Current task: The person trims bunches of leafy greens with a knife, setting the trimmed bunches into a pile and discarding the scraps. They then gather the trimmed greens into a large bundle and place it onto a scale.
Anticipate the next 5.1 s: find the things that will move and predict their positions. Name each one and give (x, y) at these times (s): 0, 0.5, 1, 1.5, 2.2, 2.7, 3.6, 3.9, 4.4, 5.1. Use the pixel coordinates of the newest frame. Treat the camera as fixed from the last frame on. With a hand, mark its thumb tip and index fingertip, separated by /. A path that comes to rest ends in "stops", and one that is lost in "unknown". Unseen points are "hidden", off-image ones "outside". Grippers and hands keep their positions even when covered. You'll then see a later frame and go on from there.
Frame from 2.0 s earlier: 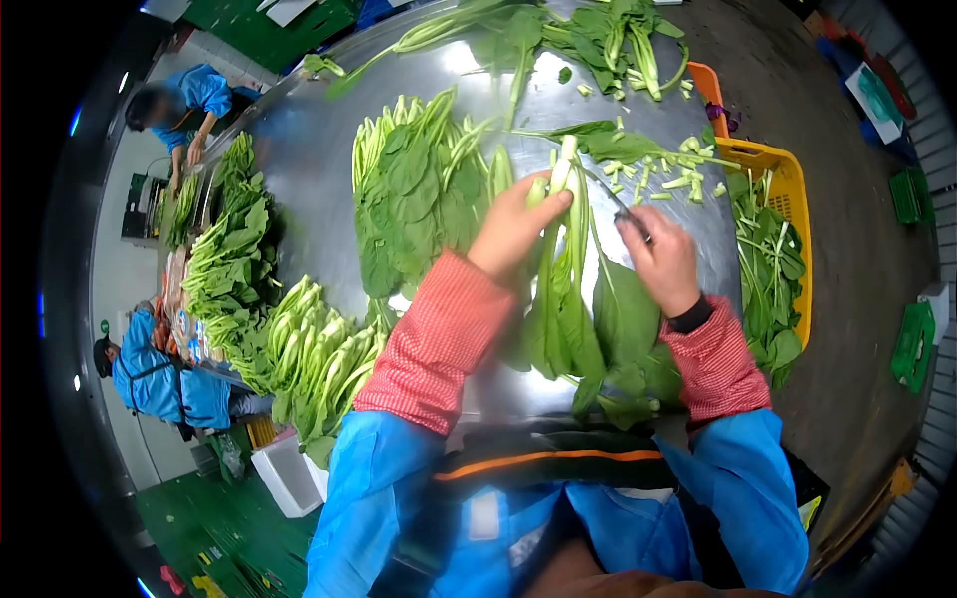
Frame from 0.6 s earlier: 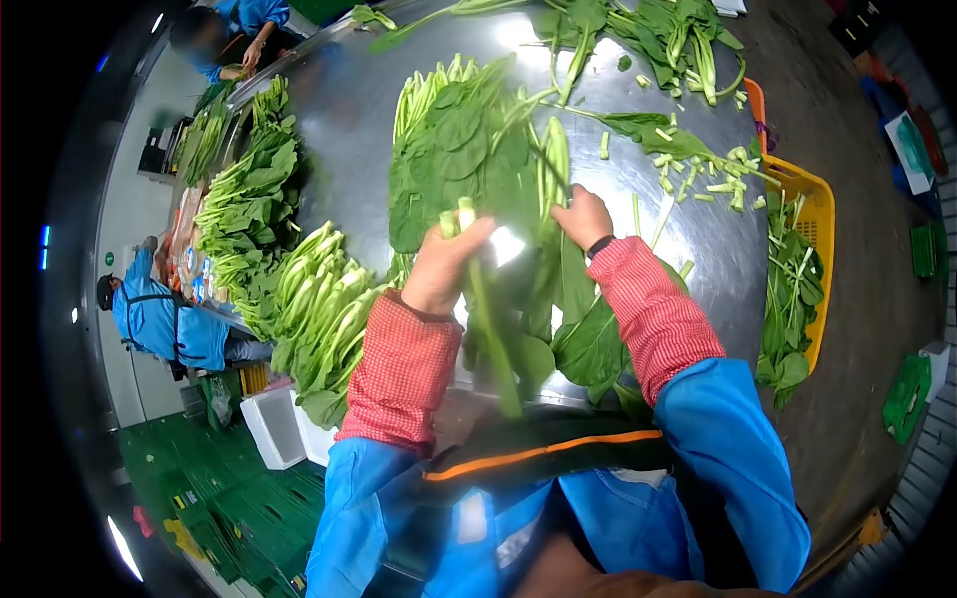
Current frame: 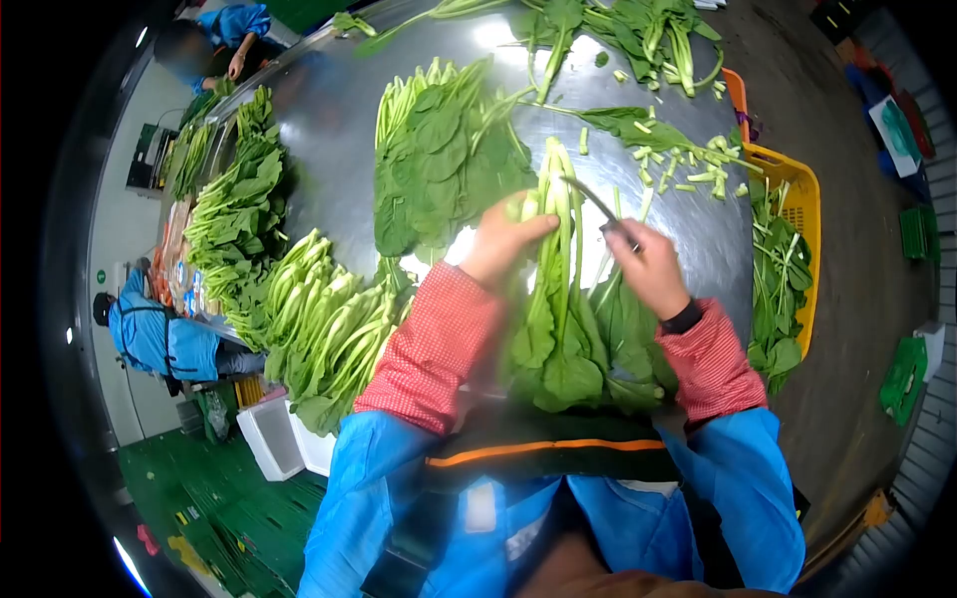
curved knife: (603, 209) (673, 190) (637, 173) (667, 181) (534, 246) (555, 221) (589, 179) (624, 181) (680, 186) (749, 197)
bunch of leafy greens: (556, 284) (569, 303) (593, 317) (521, 315) (225, 344) (266, 346) hidden hidden hidden hidden
large pile of untrimmed greens: (438, 157) (438, 157) (438, 157) (438, 157) (438, 157) (438, 157) (451, 147) (454, 141) (440, 166) (461, 174)
large handful of untrimmed greens: hidden hidden hidden hidden hidden hidden hidden hidden (484, 129) (631, 195)
loose leaf scraps: (631, 344) (631, 344) (631, 344) (631, 344) (631, 344) (537, 365) hidden hidden hidden hidden
left hand: (554, 222)/(552, 201) (583, 258)/(579, 222) (582, 253)/(571, 200) (513, 229)/(523, 202) (290, 274)/(273, 241) (353, 303)/(297, 276) (404, 166)/(363, 166) (404, 155)/(376, 158) (480, 146)/(466, 119) (558, 313)/(558, 297)
right hand: (606, 242)/(609, 231) (665, 215)/(666, 211) (614, 231)/(630, 205) (646, 190)/(664, 171) (544, 267)/(551, 254) (498, 314)/(508, 295) (592, 202)/(610, 179) (507, 154)/(538, 135) (538, 194)/(535, 202) (729, 209)/(750, 210)

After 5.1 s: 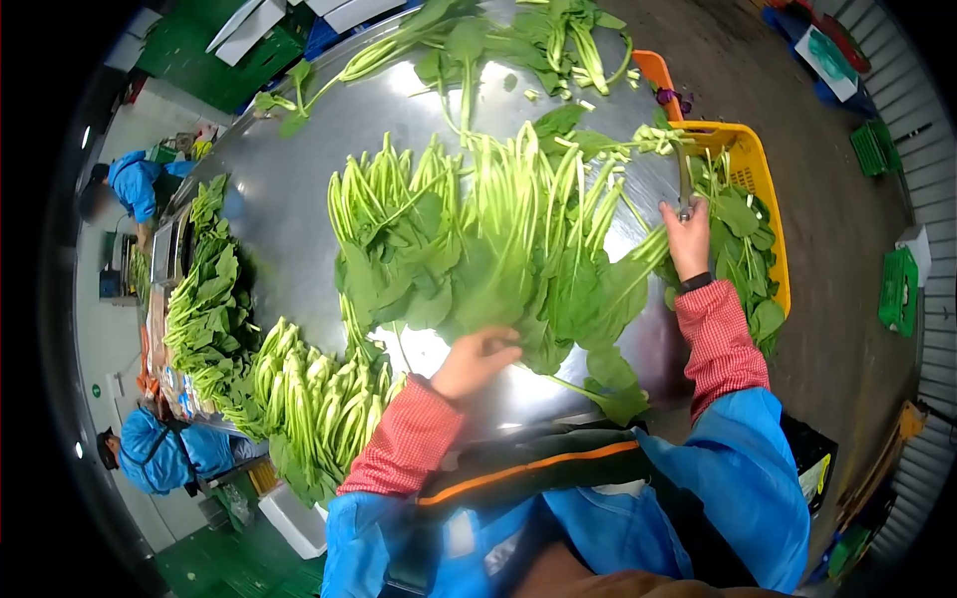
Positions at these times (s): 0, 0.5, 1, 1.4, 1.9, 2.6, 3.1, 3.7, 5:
curved knife: (683, 182) (667, 209) (630, 248) (665, 269) (637, 232) (608, 198) (590, 209) (613, 224) (677, 223)
bunch of leafy greens: hidden hidden (610, 307) (594, 327) (607, 336) (545, 329) (565, 323) (564, 326) (569, 343)
left hand: (517, 353)/(515, 336) (585, 286)/(585, 267) (597, 263)/(578, 236) (614, 279)/(610, 259) (622, 291)/(609, 252) (559, 267)/(558, 264) (601, 257)/(596, 244) (592, 256)/(585, 243) (598, 296)/(579, 242)
right hand: (665, 202)/(688, 195) (654, 237)/(678, 220) (621, 282)/(635, 258) (662, 275)/(666, 262) (633, 282)/(626, 267) (608, 224)/(625, 224) (588, 235)/(603, 238) (607, 254)/(618, 246) (666, 263)/(670, 261)

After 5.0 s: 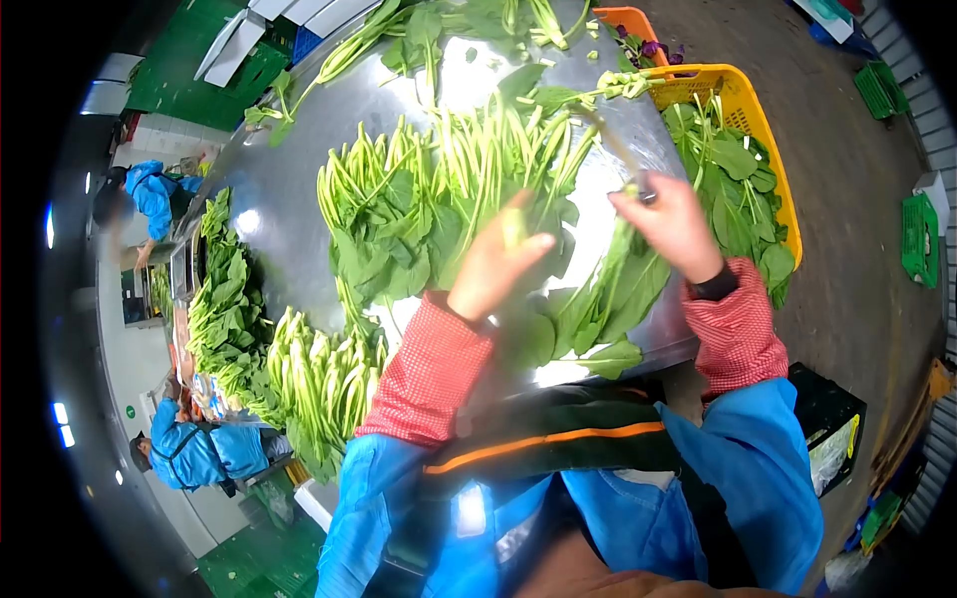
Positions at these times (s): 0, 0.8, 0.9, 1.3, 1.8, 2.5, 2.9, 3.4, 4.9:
curved knife: (622, 152) (596, 110) (573, 142) (588, 191) (573, 158) (553, 128) (535, 148) (578, 174) (606, 202)
bunch of leafy greens: (523, 292) (482, 278) (498, 268) (542, 278) (534, 289) (500, 285) (489, 261) (521, 275) (503, 314)
left hand: (546, 239)/(524, 189) (502, 209)/(499, 184) (528, 193)/(519, 164) (560, 228)/(561, 205) (548, 224)/(544, 185) (506, 232)/(496, 216) (496, 185)/(478, 154) (544, 231)/(548, 199) (540, 268)/(548, 236)
right hand: (614, 196)/(623, 195) (586, 155)/(592, 151) (570, 191)/(570, 189) (605, 201)/(619, 196) (565, 215)/(565, 207) (554, 152)/(576, 156) (543, 181)/(551, 168) (596, 179)/(598, 169) (605, 208)/(603, 194)

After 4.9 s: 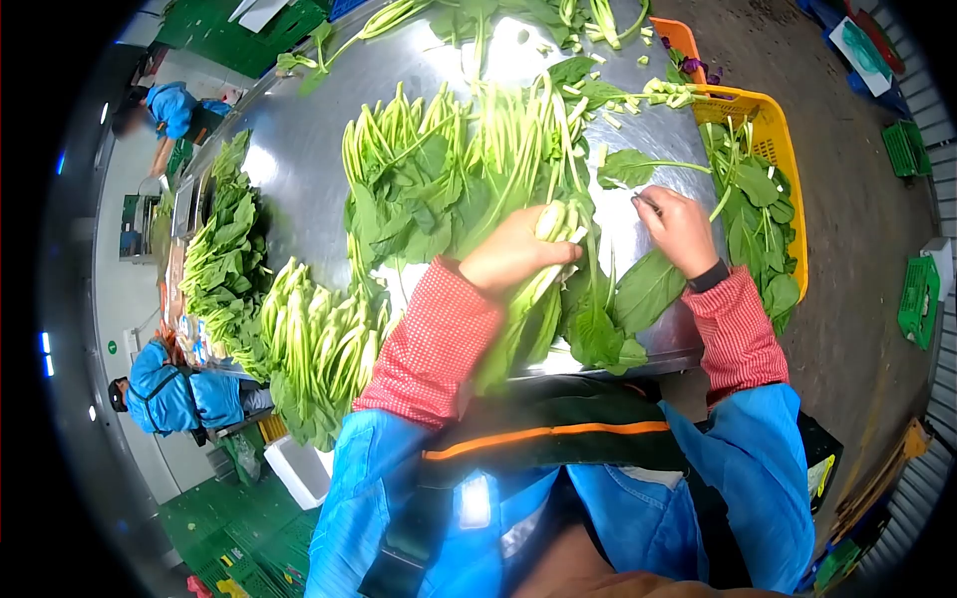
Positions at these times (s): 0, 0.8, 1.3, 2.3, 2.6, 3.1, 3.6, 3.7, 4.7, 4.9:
curved knife: (643, 200) (530, 208) (523, 219) (538, 116) (564, 156) (587, 165) hidden hidden (694, 61) (651, 96)
bunch of leafy greens: (531, 292) (511, 277) (338, 306) hidden hidden hidden hidden hidden hidden hidden
bunch of leafy greens: hidden hidden hidden hidden (542, 236) (559, 257) (489, 264) (492, 245) (485, 214) (507, 226)
left hand: (576, 251)/(587, 222) (523, 277)/(522, 244) (390, 295)/(389, 267) (447, 218)/(439, 194) (537, 176)/(537, 169) (573, 220)/(563, 198) (507, 207)/(510, 209) (507, 210)/(509, 210) (497, 179)/(494, 170) (517, 183)/(508, 152)
right hand: (641, 206)/(642, 192) (543, 257)/(548, 248) (541, 264)/(552, 262) (536, 154)/(548, 152) (568, 192)/(575, 182) (585, 209)/(582, 205) (548, 98)/(570, 89) (544, 87)/(567, 76) (665, 57)/(651, 33) (591, 115)/(593, 138)

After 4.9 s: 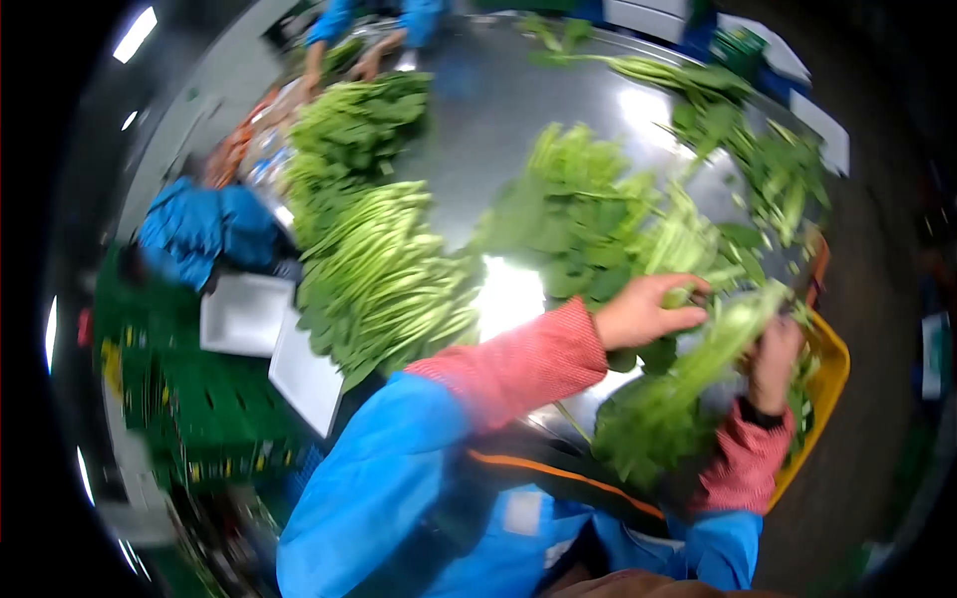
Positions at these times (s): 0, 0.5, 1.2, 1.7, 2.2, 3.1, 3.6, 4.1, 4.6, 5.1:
curved knife: (811, 332) (715, 331) (732, 326) (736, 277) (747, 258) (732, 323) (759, 338) (781, 338) (760, 256) (790, 250)
bunch of leafy greens: (665, 336) (659, 371) (681, 385) (661, 359) (646, 343) (648, 307) (662, 321) (632, 327) (624, 343) (624, 338)
left hand: (698, 317)/(705, 289) (690, 344)/(696, 324) (683, 350)/(678, 343) (683, 302)/(685, 301) (677, 290)/(681, 292) (632, 238)/(638, 248) (633, 250)/(639, 259) (640, 258)/(637, 262) (666, 290)/(665, 288) (669, 297)/(667, 290)
right hand: (769, 310)/(757, 325) (725, 350)/(734, 347) (706, 366)/(707, 363) (714, 302)/(707, 313) (726, 277)/(723, 282) (714, 320)/(721, 320) (730, 358)/(726, 355) (745, 347)/(738, 354) (735, 265)/(737, 272) (762, 263)/(767, 270)

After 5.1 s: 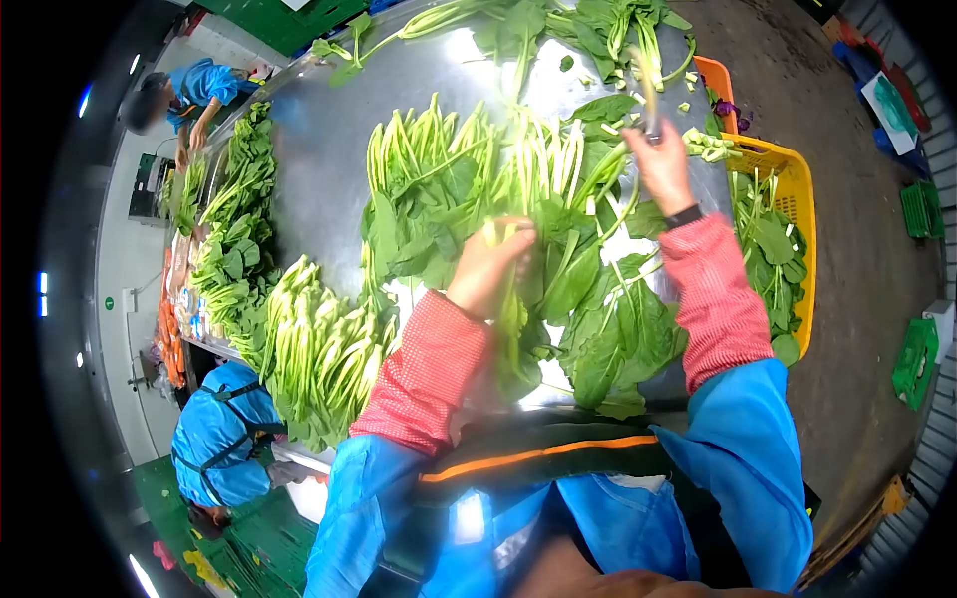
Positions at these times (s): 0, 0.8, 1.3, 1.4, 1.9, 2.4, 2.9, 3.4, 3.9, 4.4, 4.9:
curved knife: (649, 96) (629, 237) (638, 194) (594, 209) (589, 130) (630, 134) (581, 143) (585, 164) (613, 237) (582, 168) (538, 166)
bunch of leafy greens: (511, 299) (560, 319) (561, 312) (567, 313) (525, 303) (517, 281) (519, 310) (507, 288) (538, 317) (518, 323) (489, 310)
left hand: (531, 233)/(529, 224) (588, 257)/(592, 240) (579, 256)/(564, 211) (589, 282)/(593, 244) (518, 259)/(515, 244) (539, 215)/(535, 188) (541, 267)/(539, 245) (528, 236)/(522, 195) (552, 279)/(551, 244) (497, 279)/(498, 248) (476, 233)/(475, 215)
right hand: (623, 129)/(637, 131) (637, 246)/(643, 237) (617, 247)/(620, 250) (587, 254)/(589, 255) (575, 153)/(591, 156) (624, 159)/(630, 151) (575, 159)/(603, 161) (590, 189)/(597, 155) (619, 243)/(628, 238) (577, 204)/(585, 202) (544, 204)/(558, 196)

